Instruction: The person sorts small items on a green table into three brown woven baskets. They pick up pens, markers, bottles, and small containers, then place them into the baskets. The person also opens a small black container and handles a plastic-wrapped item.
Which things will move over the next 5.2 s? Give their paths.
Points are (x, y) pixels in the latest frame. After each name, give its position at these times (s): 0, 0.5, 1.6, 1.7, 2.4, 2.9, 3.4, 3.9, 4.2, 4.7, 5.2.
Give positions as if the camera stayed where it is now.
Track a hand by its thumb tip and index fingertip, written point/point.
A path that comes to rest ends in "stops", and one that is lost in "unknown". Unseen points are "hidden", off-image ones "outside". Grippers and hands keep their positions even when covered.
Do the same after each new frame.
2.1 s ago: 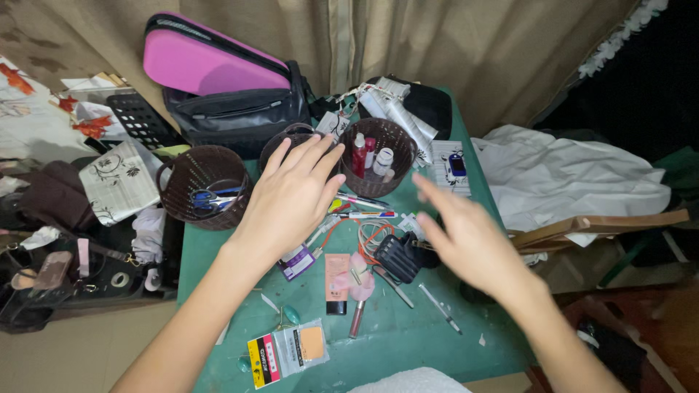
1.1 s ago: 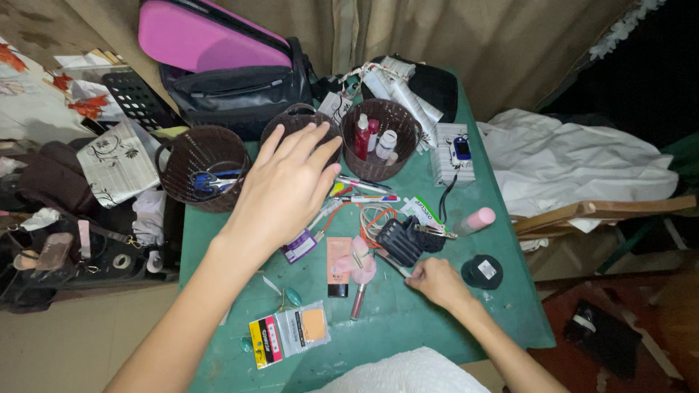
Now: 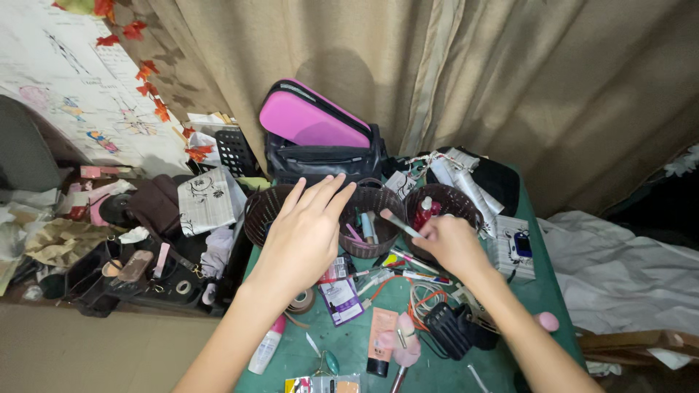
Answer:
pink flower hair clip: (402, 340) (402, 340) (402, 340) (402, 340) (402, 340) (404, 340) (401, 342) (414, 324) (430, 303) (439, 266) (427, 251)
left hand: (331, 223)/(347, 183) (336, 228)/(350, 190) (394, 252)/(411, 222) (394, 255)/(411, 225) (386, 269)/(407, 239) (377, 275)/(396, 242) (368, 276)/(388, 243) (375, 272)/(394, 240) (376, 268)/(395, 237) (369, 268)/(392, 231) (354, 272)/(374, 233)
right hand: (416, 243)/(424, 237) (382, 234)/(403, 223) (486, 321)/(491, 269) (488, 321)/(493, 269) (466, 332)/(462, 295) (416, 346)/(417, 317) (406, 353)/(410, 321) (422, 333)/(426, 305) (437, 313)/(439, 301) (446, 280)/(444, 267) (433, 268)/(439, 252)

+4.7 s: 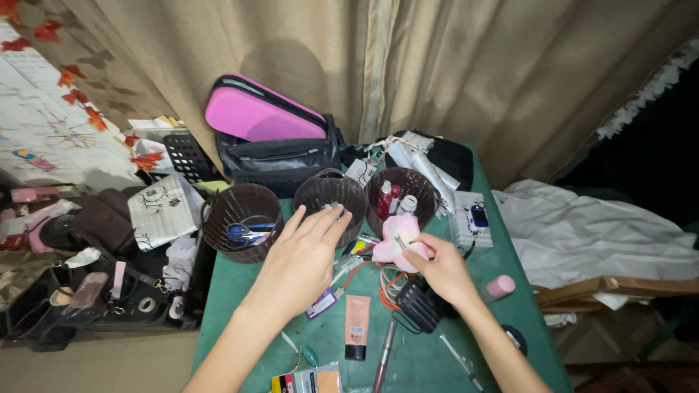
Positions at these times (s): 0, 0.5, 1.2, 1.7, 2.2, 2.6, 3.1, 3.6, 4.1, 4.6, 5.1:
pink flower hair clip: (400, 242) (386, 230) (406, 204) (402, 212) (402, 221) stops
lip gloss tube with silver cap: (384, 356) (384, 356) (384, 356) (384, 356) (384, 356) (384, 356) (384, 356) (384, 356) (380, 370) (378, 312) (403, 243)
left hand: (325, 253)/(344, 214) (311, 259)/(327, 218) (291, 259)/(307, 216) (292, 254)/(309, 212) (311, 252)/(328, 212) (317, 259)/(333, 221) (318, 262)/(334, 227) (316, 266)/(334, 232) (314, 273)/(330, 238) (315, 273)/(331, 236) (313, 267)/(331, 227)
right hand: (406, 254)/(404, 242) (393, 244)/(397, 229) (411, 217)/(414, 199) (406, 223)/(401, 206) (416, 240)/(410, 220) (418, 255)/(416, 227) (404, 285)/(401, 257) (395, 345)/(380, 323) (392, 352)/(384, 346) (400, 316)/(398, 300) (423, 247)/(425, 241)

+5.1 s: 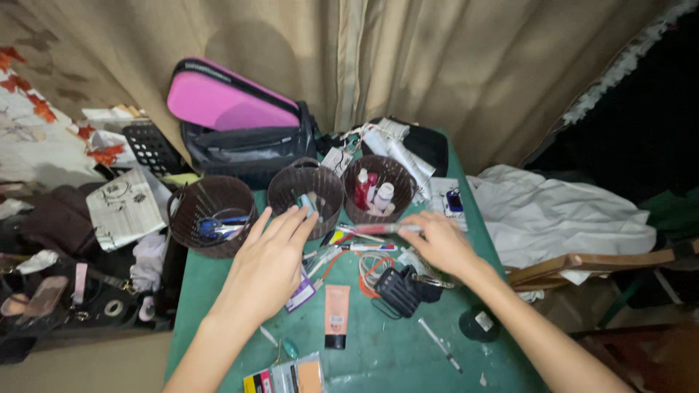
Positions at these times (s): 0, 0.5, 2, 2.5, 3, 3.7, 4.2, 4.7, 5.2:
lip gloss tube with silver cap: (382, 229) (393, 196) hidden hidden hidden hidden hidden hidden hidden
white cosmetic pencil: (440, 345) (440, 345) (440, 345) (440, 345) (440, 345) (423, 311) (406, 220) (393, 193) (385, 206)
left hand: (291, 255)/(308, 215) (281, 250)/(297, 210) (308, 253)/(326, 217) (314, 254)/(329, 219) (318, 254)/(334, 219) (319, 256)/(337, 217) (303, 261)/(323, 219) (290, 257)/(303, 217) (294, 254)/(307, 218)
right hand: (402, 233)/(404, 227) (400, 197)/(403, 193) (419, 248)/(421, 229) (418, 255)/(419, 236) (430, 311)/(428, 294) (426, 325)/(424, 309) (411, 235)/(411, 222) (408, 202)/(401, 189) (402, 207)/(396, 189)

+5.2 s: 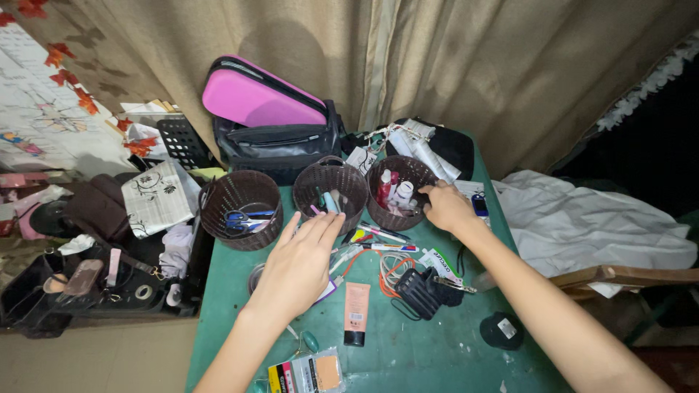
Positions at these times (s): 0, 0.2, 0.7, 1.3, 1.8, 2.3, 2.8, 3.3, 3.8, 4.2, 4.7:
peach cosmetic tube with black cap: (356, 313) (356, 313) (356, 313) (356, 313) (356, 313) (356, 313) (362, 320) (362, 278) (417, 222) (430, 182) (421, 175)
left hand: (323, 252)/(337, 216) (325, 251)/(340, 215) (316, 262)/(334, 221) (298, 275)/(312, 234) (280, 286)/(291, 245) (274, 290)/(284, 248) (275, 287)/(284, 247) (281, 285)/(292, 243) (286, 277)/(297, 237) (282, 274)/(294, 234) (282, 265)/(293, 228)
right hand: (427, 208)/(422, 190) (423, 209)/(418, 190) (402, 235)/(394, 212) (377, 262)/(366, 235) (354, 275)/(342, 251) (353, 314)/(334, 305) (356, 325)/(344, 322) (351, 297)/(355, 271) (411, 206)/(407, 206) (436, 181)/(424, 174) (428, 173)/(427, 164)

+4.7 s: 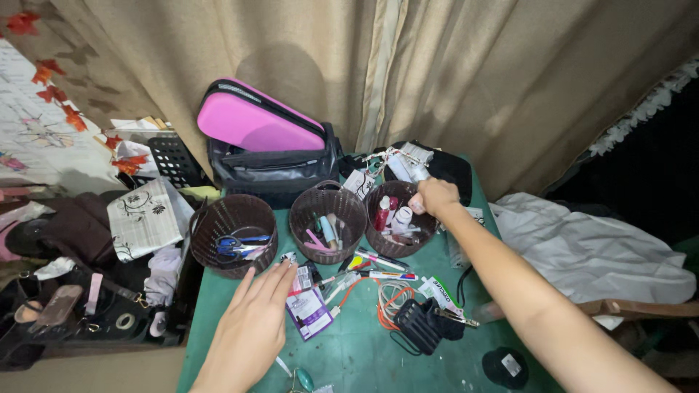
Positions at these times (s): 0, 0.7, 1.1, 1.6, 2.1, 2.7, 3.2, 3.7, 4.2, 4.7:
small black cosmetic tube: hidden hidden hidden hidden hidden (314, 285) (313, 284) (337, 277) (345, 241) (335, 226)
left hand: (276, 308)/(289, 267) (289, 300)/(306, 258) (270, 321)/(286, 274) (259, 333)/(271, 285) (247, 339)/(262, 287) (227, 366)/(239, 303) (226, 356)/(240, 299) (264, 335)/(282, 284) (258, 337)/(276, 286) (238, 323)/(248, 273)
right hand: (425, 201)/(424, 191) (407, 224)/(399, 205) (372, 285)/(358, 255) (342, 315)/(327, 285) (331, 310)/(320, 284) (314, 282)/(321, 283) (314, 297)/(324, 285) (342, 289)/(354, 276) (354, 246)/(351, 232) (341, 221)/(340, 223)

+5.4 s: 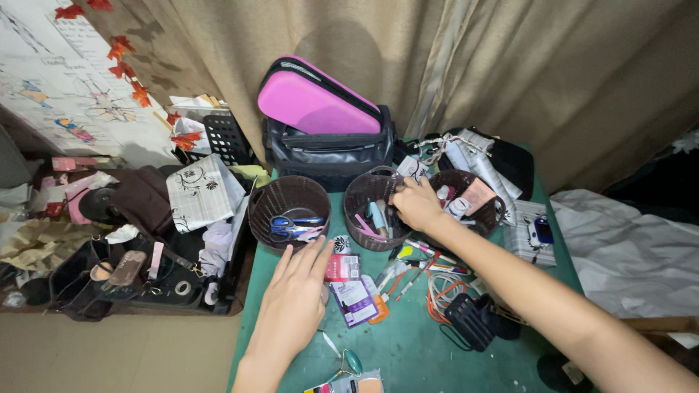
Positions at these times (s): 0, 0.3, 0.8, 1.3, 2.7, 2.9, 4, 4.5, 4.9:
green jade face roller: (341, 370) (341, 370) (341, 370) (341, 370) (332, 381) (335, 371) (396, 235) (376, 224) (373, 231)
left hand: (315, 289)/(326, 242) (317, 292)/(329, 245) (317, 308)/(330, 260) (321, 319)/(329, 270) (336, 315)/(328, 285) (339, 313)/(329, 282) (341, 299)/(339, 273) (330, 308)/(328, 276) (334, 307)/(335, 275)
right hand: (401, 212)/(394, 206) (399, 224)/(393, 211) (406, 274)/(394, 247) (412, 313)/(396, 270) (352, 381)/(337, 372) (362, 377)/(348, 359) (415, 259)/(413, 242) (386, 232)/(387, 218) (382, 234)/(387, 223)

